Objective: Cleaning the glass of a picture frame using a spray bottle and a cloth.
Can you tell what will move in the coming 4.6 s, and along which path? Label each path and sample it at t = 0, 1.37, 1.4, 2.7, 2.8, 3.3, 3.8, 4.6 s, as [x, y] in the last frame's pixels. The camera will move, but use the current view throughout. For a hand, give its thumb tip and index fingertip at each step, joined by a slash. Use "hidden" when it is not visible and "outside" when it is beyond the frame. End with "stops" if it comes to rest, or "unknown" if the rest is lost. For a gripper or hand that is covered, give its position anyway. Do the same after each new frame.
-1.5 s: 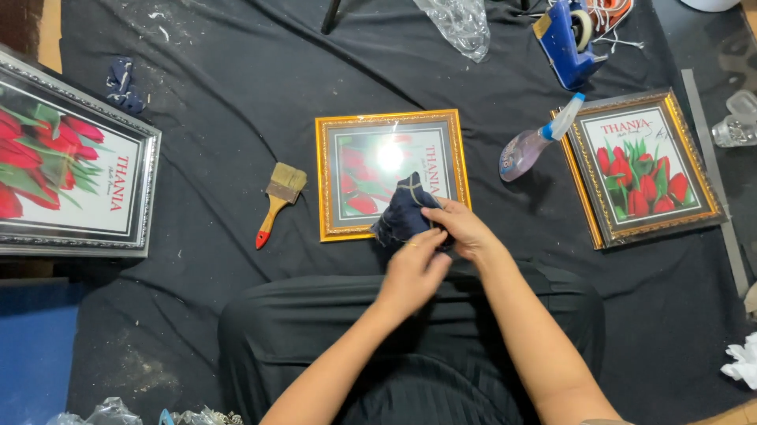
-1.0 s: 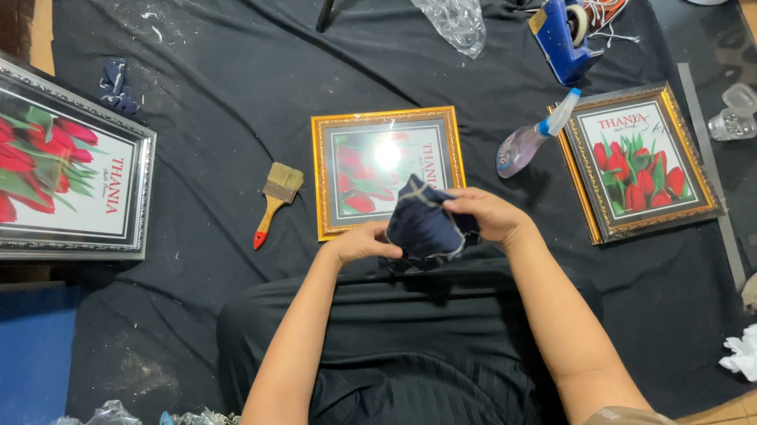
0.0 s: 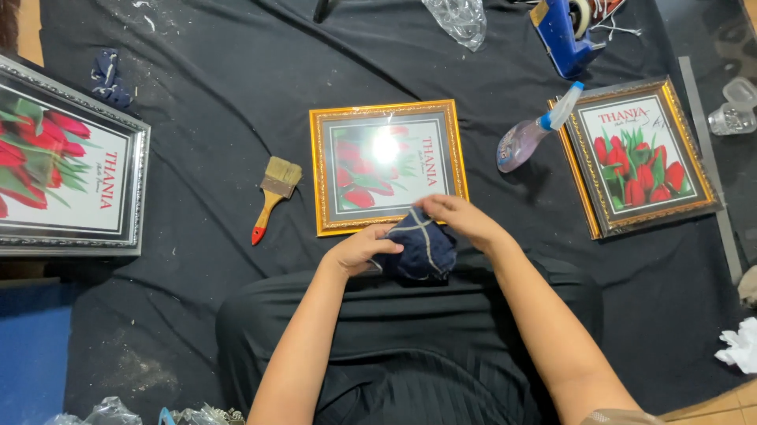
dark blue checked cloth: [419, 247] [443, 216] [444, 207] [374, 206] [367, 205] [422, 189] [417, 173] [433, 152]
left hand: [401, 251]/[412, 232] [352, 222]/[340, 214] [344, 218]/[329, 210] [326, 212]/[319, 191] [324, 210]/[318, 192] [331, 207]/[328, 194] [324, 198]/[319, 185] [319, 180]/[306, 171]
right hand: [424, 203]/[417, 205] [443, 208]/[450, 196] [446, 201]/[453, 189] [352, 220]/[342, 205] [350, 222]/[334, 213] [424, 208]/[417, 196] [421, 185]/[410, 179] [436, 161]/[423, 154]

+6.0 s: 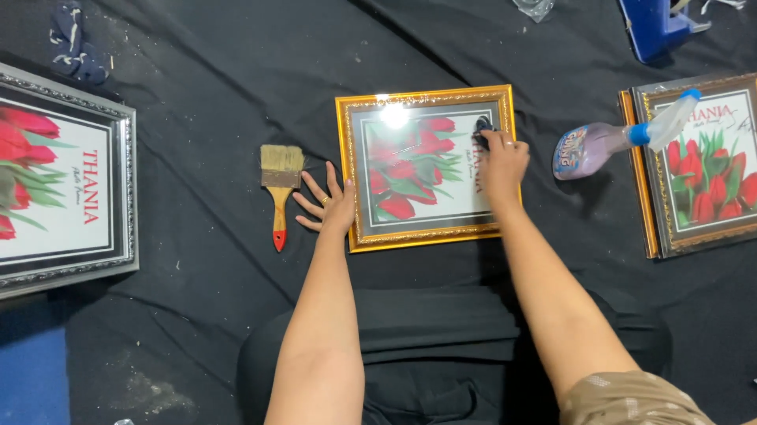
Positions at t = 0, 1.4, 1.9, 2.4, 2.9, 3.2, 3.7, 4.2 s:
dark blue checked cloth: [483, 130] [438, 113] [422, 110] [414, 111] [497, 106] [500, 150] [502, 222] [396, 225]
right hand: [482, 161]/[481, 134] [446, 117]/[433, 115] [429, 113]/[415, 114] [418, 120]/[406, 119] [496, 127]/[494, 108] [498, 169]/[497, 150] [508, 243]/[500, 231] [400, 247]/[384, 236]

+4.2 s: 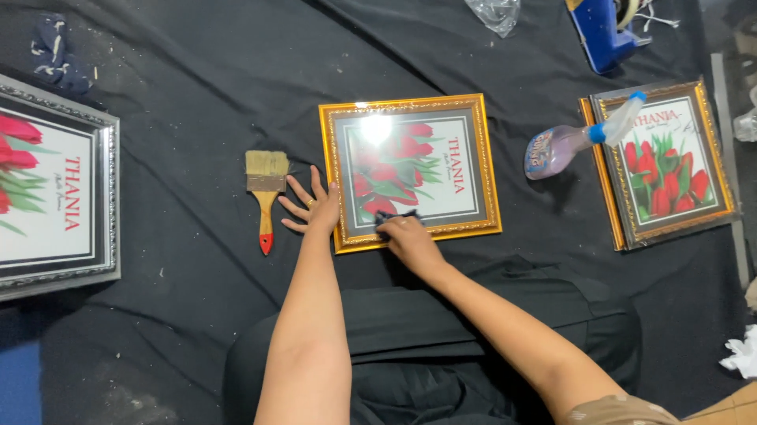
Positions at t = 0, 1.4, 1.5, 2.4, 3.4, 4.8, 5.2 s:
dark blue checked cloth: [390, 220] [352, 210] [366, 226] [382, 111] [396, 113] [476, 175] [457, 207]
right hand: [395, 241]/[380, 231] [366, 223]/[348, 218] [373, 242]/[357, 239] [393, 127]/[379, 114] [395, 127]/[381, 115] [482, 196]/[473, 185] [466, 227]/[456, 219]

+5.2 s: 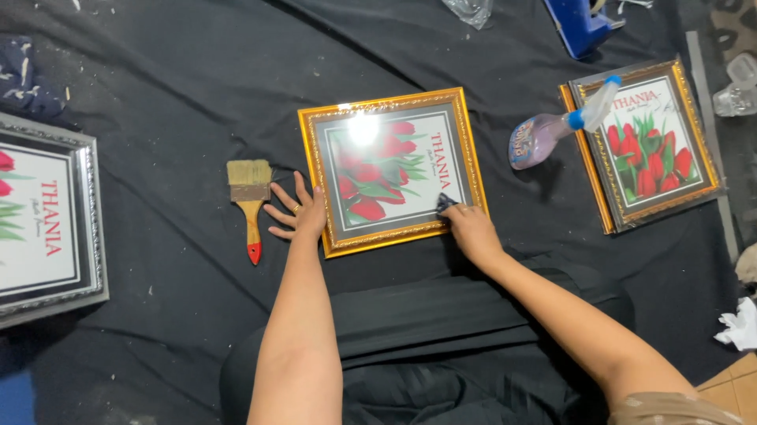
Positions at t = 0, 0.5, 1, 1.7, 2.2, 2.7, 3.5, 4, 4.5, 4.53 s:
dark blue checked cloth: [445, 204] [334, 228] [335, 225] [430, 205] [330, 210] [321, 149] [318, 148] [321, 173] [354, 114] [354, 112]
right hand: [455, 223]/[445, 216] [344, 244]/[333, 240] [341, 240]/[332, 237] [443, 225]/[429, 218] [341, 217]/[331, 216] [328, 167]/[320, 154] [324, 168]/[320, 159] [329, 180]/[328, 176] [365, 123]/[358, 117] [360, 122]/[353, 118]

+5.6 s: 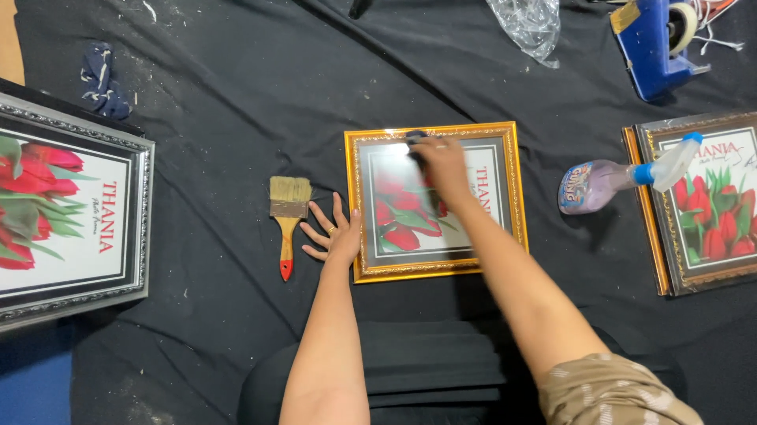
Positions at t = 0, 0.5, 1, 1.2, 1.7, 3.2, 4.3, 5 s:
dark blue checked cloth: [416, 142] [433, 141] [497, 137] [500, 183] [490, 192] [439, 146] [351, 141] [359, 212]
right hand: [420, 150]/[411, 150] [443, 158]/[429, 146] [496, 161]/[492, 144] [502, 205]/[495, 190] [495, 206]/[493, 194] [445, 149]/[440, 142] [355, 158]/[347, 148] [372, 216]/[359, 211]

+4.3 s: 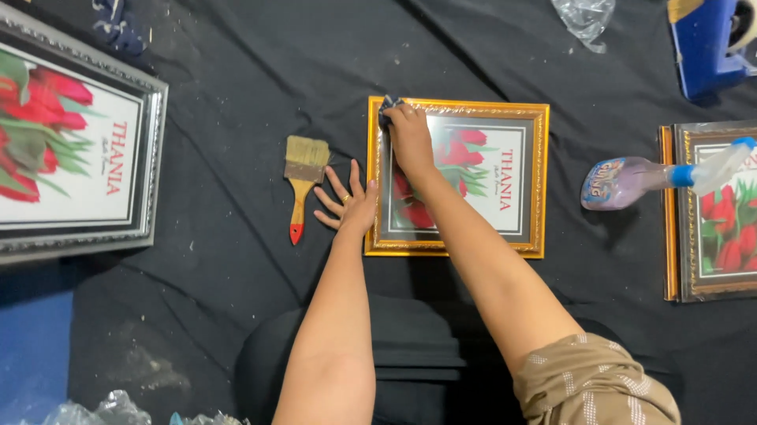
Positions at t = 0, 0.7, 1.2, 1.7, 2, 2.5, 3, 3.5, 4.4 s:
dark blue checked cloth: [388, 109] [388, 185] [386, 183] [396, 182] [422, 127] [432, 186] [440, 203] [484, 121] [499, 146]
right hand: [389, 128]/[384, 115] [401, 191]/[388, 184] [396, 194]/[382, 186] [406, 191]/[394, 185] [437, 144]/[414, 130] [449, 194]/[430, 187] [460, 222]/[440, 213] [498, 128]/[482, 121] [518, 160]/[495, 146]

